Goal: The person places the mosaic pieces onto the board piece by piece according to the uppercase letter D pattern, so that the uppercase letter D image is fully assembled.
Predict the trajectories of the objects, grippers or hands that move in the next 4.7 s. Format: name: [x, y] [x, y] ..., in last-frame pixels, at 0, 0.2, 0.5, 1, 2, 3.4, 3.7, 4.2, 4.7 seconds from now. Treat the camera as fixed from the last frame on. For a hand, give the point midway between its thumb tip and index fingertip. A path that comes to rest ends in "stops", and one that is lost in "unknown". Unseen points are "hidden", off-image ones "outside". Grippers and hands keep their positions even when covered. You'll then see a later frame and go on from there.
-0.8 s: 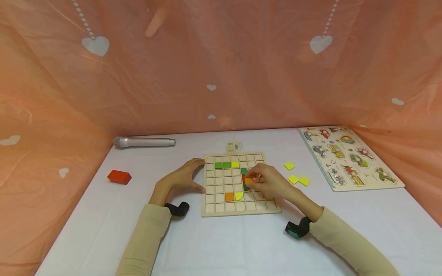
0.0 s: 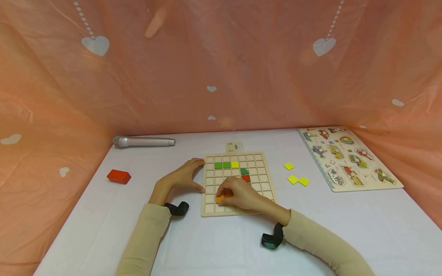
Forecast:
yellow square tile: [289, 166] [289, 166] [289, 166] [289, 166] [289, 166] [224, 179] [218, 187] stops
right hand: [215, 201] [214, 201] [215, 201] [227, 179] [283, 162] [220, 180] [213, 188] [214, 191] [227, 179]

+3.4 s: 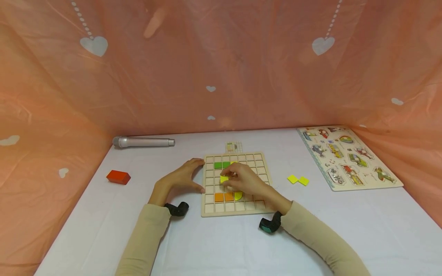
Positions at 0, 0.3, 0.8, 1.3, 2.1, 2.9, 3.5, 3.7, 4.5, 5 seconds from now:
yellow square tile: [224, 179] [218, 187] stops
yellow square tile: [293, 179] [293, 179] [293, 179] [293, 179] [293, 179] [283, 174] [238, 171] [226, 173] [217, 180] [218, 180]
right hand: [219, 180] [213, 189] [214, 191] [226, 179] [282, 174] [281, 176] [235, 173] [224, 174] [216, 182] [216, 181]

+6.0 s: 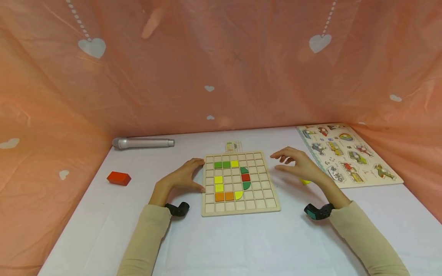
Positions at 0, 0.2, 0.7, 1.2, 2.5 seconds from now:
yellow square tile: [305, 182] [305, 182] [305, 180] [302, 179] [220, 170]
right hand: [271, 163] [285, 168] [300, 182] [299, 181] [216, 172]

